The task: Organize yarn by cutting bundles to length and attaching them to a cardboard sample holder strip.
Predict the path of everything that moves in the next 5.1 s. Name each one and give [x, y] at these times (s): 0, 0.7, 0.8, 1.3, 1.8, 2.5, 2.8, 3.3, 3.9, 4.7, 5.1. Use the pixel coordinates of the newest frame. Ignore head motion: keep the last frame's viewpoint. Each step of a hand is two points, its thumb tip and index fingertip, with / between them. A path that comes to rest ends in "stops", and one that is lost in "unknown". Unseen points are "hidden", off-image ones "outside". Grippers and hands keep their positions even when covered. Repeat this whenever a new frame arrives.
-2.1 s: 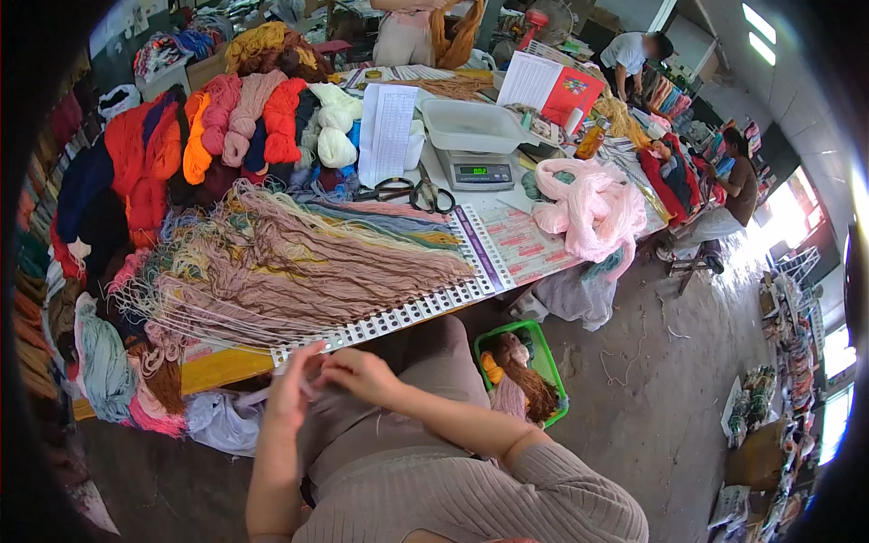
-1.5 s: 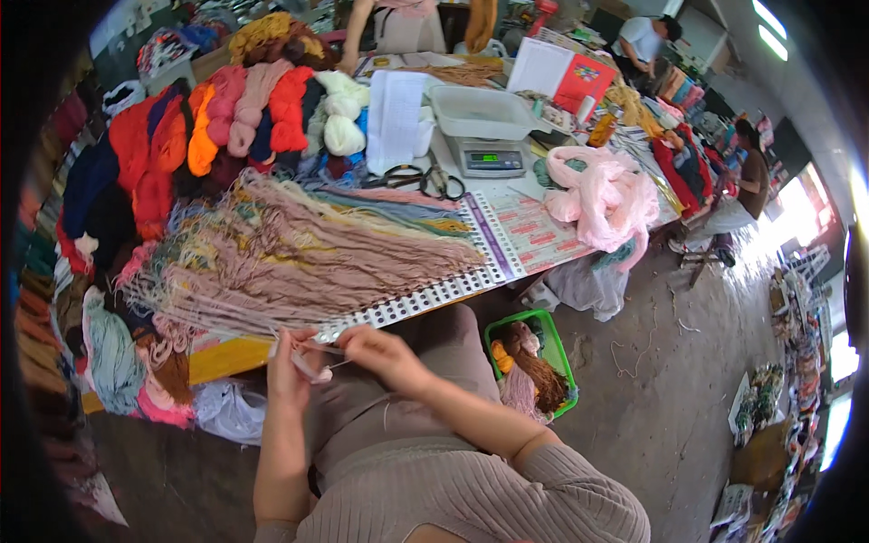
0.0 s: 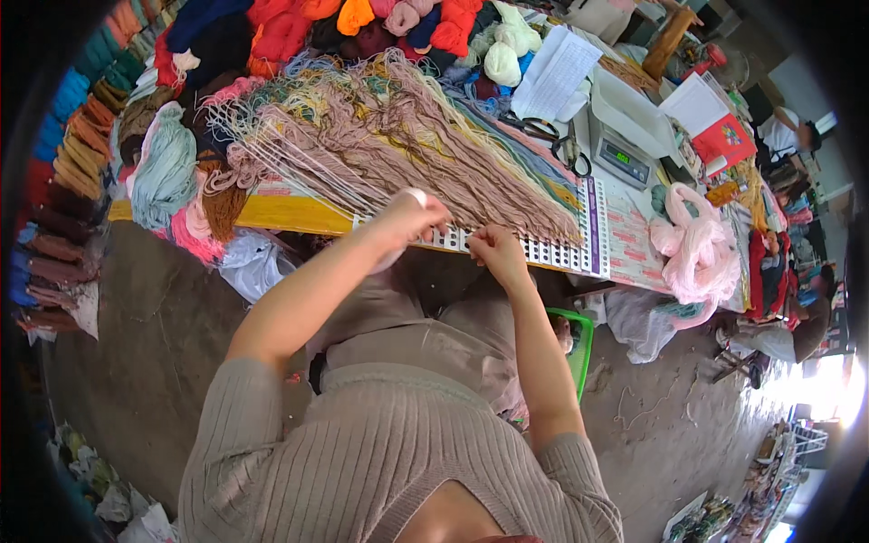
pale pink yarn bundle: [390, 257] [301, 212] [283, 219] [418, 273] [398, 264] [330, 267] [384, 230] [407, 218] [409, 267] [414, 276] [412, 278]
pale pink yarn strand: [459, 228] [370, 189] [372, 188] hidden hidden hidden hidden hidden hidden hidden hidden
pale pink yarn strand: hidden hidden hidden hidden [418, 264] [479, 257] [480, 250] [465, 239] [469, 228] hidden hidden
left hand: [442, 214]/[444, 220] [278, 129]/[285, 134] [283, 137]/[290, 141] [427, 226]/[460, 247] [382, 213]/[417, 228] [442, 215]/[463, 232] [463, 215]/[473, 234] [457, 233]/[457, 240] [449, 216]/[449, 223] [422, 235]/[451, 251] [419, 236]/[448, 252]
right hand: [469, 238]/[469, 242] [471, 235]/[465, 245] [475, 235]/[467, 243] [434, 266]/[431, 268] [437, 268]/[430, 274] [502, 241]/[498, 240] [488, 235]/[487, 238] [474, 242]/[478, 244] [483, 234]/[480, 240] [429, 268]/[425, 269] [426, 271]/[423, 276]

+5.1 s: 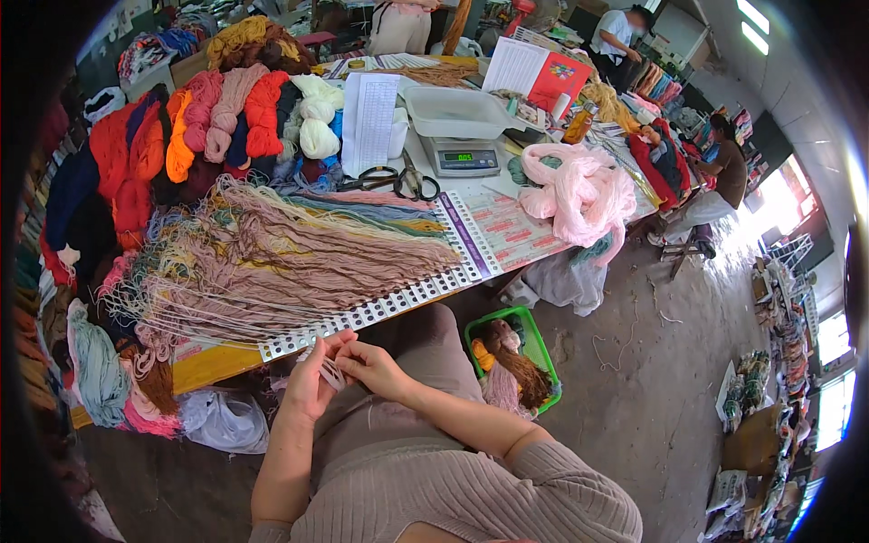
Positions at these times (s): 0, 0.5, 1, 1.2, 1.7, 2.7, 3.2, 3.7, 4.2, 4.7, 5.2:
pale pink yarn bundle: [330, 373] [326, 376] [283, 379] [220, 398] [341, 341] [330, 353] [335, 349] [279, 352] [297, 326] [307, 322] [298, 346]
pale pink yarn strand: hidden hidden [377, 345] [466, 340] [392, 315] [357, 308] [364, 300] [341, 283] [364, 305] [353, 303] [344, 342]
left hand: [316, 336]/[347, 335] [307, 337]/[340, 334] [215, 352]/[235, 370] [134, 390]/[144, 363] [332, 293]/[357, 298] [334, 295]/[348, 307] [358, 299]/[358, 298] [280, 257]/[291, 251] [349, 307]/[342, 307] [320, 290]/[324, 299] [315, 345]/[328, 352]
right hand: [338, 361]/[339, 366] [334, 365]/[334, 368] [483, 290]/[473, 301] [622, 286]/[616, 286] [402, 296]/[401, 296] [366, 305]/[368, 303] [372, 300]/[371, 297] [386, 300]/[390, 299] stops

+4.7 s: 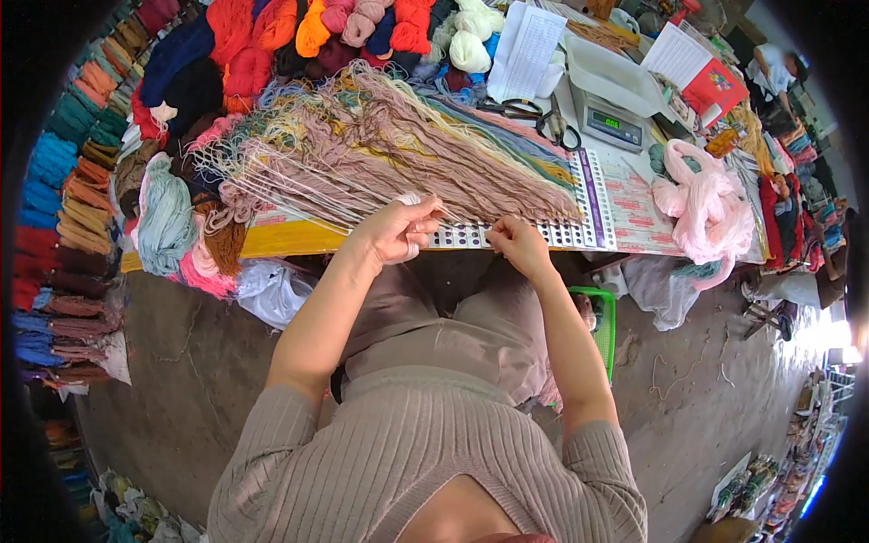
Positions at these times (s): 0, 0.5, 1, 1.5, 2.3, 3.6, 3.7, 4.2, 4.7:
pale pink yarn bundle: [409, 224] [391, 245] [408, 276] [309, 259] [369, 277] [418, 226] [420, 257] [421, 249] [309, 214]
pale pink yarn strand: [462, 221] [439, 257] [474, 225] hidden hidden hidden hidden hidden hidden
pale pink yarn strand: hidden hidden hidden hidden [486, 269] [492, 229] [491, 219] [475, 216] [385, 184]
left hand: [434, 197]/[435, 207] [409, 250]/[419, 261] [456, 219]/[456, 228] [364, 207]/[389, 212] [318, 221]/[337, 236] [486, 227]/[486, 236] [470, 204]/[472, 209] [435, 193]/[440, 198] [279, 141]/[287, 139]
right hand: [491, 236]/[497, 238] [491, 237]/[497, 238] [494, 231]/[493, 237] [485, 246]/[483, 243] [637, 270]/[630, 271] [503, 230]/[505, 233] [507, 234]/[510, 236] [508, 230]/[505, 238] [506, 230]/[510, 232]

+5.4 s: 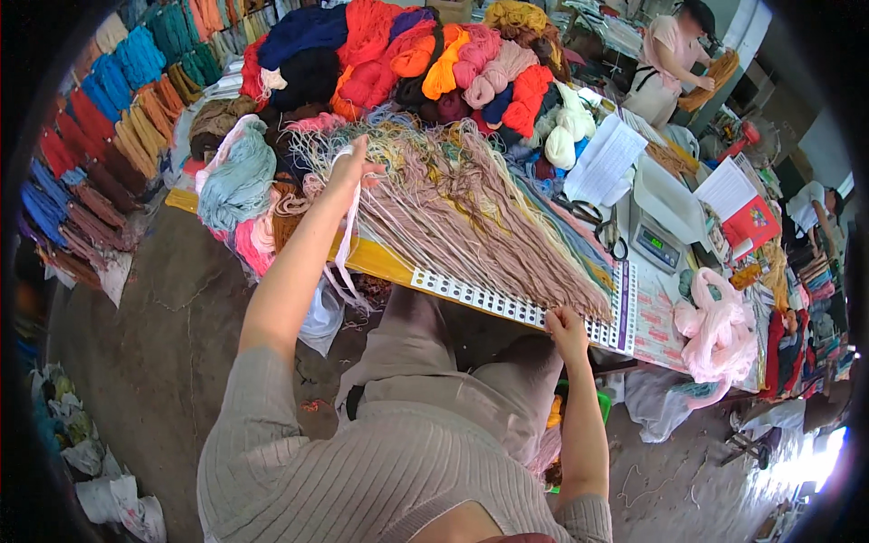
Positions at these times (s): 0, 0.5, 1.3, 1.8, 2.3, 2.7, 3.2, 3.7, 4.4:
pale pink yarn bundle: [349, 227] [385, 186] [472, 293] [473, 295] [435, 258] [334, 190] [361, 216] [359, 187] [330, 249]
left hand: [359, 134]/[362, 139] [432, 183]/[424, 178] [530, 300]/[526, 288] [531, 306]/[529, 292] [472, 259]/[467, 257] [382, 174]/[371, 175] [416, 200]/[412, 197] [396, 181]/[392, 180] [346, 157]/[336, 159]
right hand: [549, 313]/[549, 318] [532, 318]/[544, 314] stops

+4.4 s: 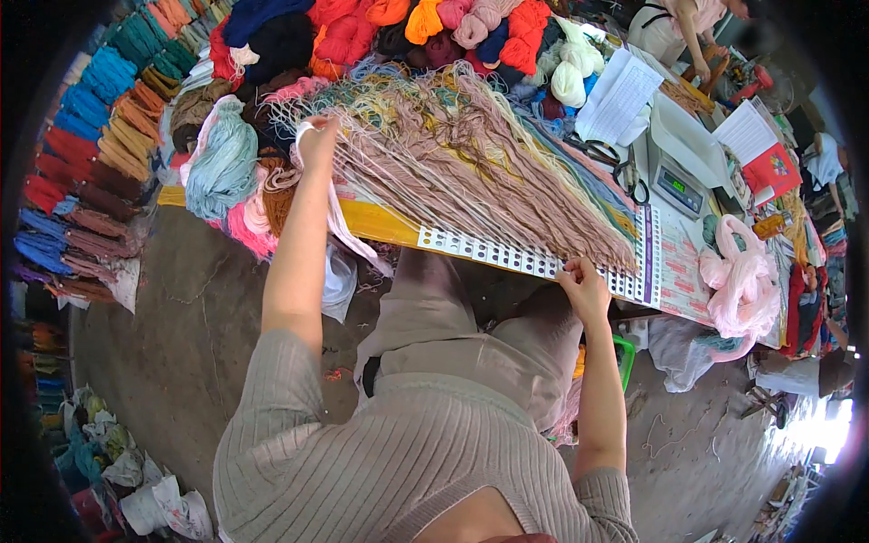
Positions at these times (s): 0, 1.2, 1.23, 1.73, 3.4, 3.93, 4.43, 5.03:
pale pink yarn bundle: [335, 217] [361, 243] [355, 245] [352, 162] [338, 219] [334, 218] [340, 228] [300, 219]
left hand: [340, 119]/[330, 123] [380, 141]/[377, 144] [373, 141]/[371, 146] [392, 152]/[390, 153] [337, 132]/[335, 132] [338, 132]/[337, 130] [350, 134]/[349, 134] [295, 130]/[293, 130]
right hand: [562, 276]/[571, 271] [561, 276]/[572, 271] [559, 275]/[570, 270] [561, 276]/[571, 271] [557, 269]/[569, 264] [567, 260]/[571, 261] [577, 261]/[573, 266] [573, 264]/[575, 263]

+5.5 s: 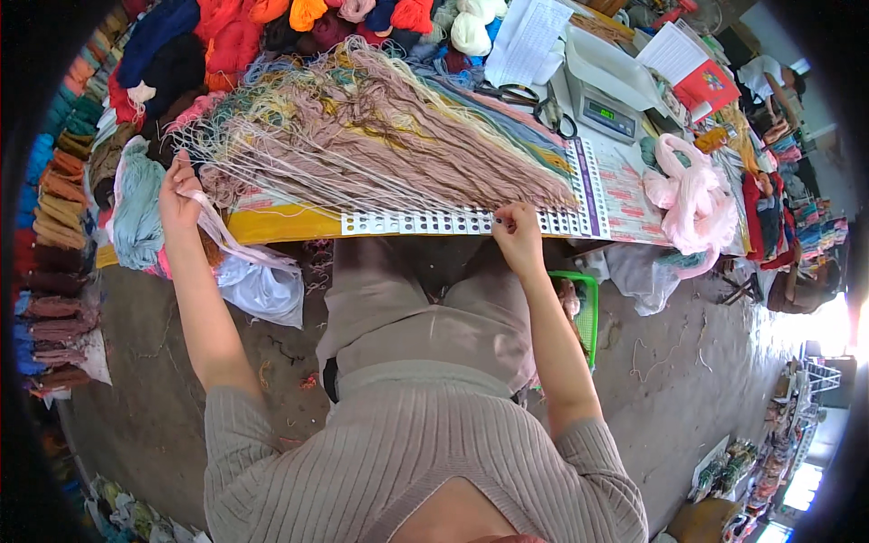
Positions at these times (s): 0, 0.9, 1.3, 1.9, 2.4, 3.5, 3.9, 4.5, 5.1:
pale pink yarn bundle: [221, 233] [200, 236] [361, 238] [414, 223] [364, 219] [233, 253] [262, 209] [411, 210] [230, 215]
left hand: [173, 163]/[180, 152] [137, 191]/[138, 179] [446, 203]/[443, 202] [497, 211]/[486, 216] [403, 196]/[400, 193] [196, 203]/[190, 197] [311, 176]/[309, 166] [459, 215]/[455, 212] [208, 100]/[212, 98]
right hand: [499, 225]/[501, 216] [527, 213]/[529, 207] [496, 231]/[507, 215] [502, 224]/[512, 211] [501, 224]/[509, 212] [503, 228]/[513, 216] [498, 226]/[507, 213] [497, 226]/[507, 214] [497, 231]/[505, 219]

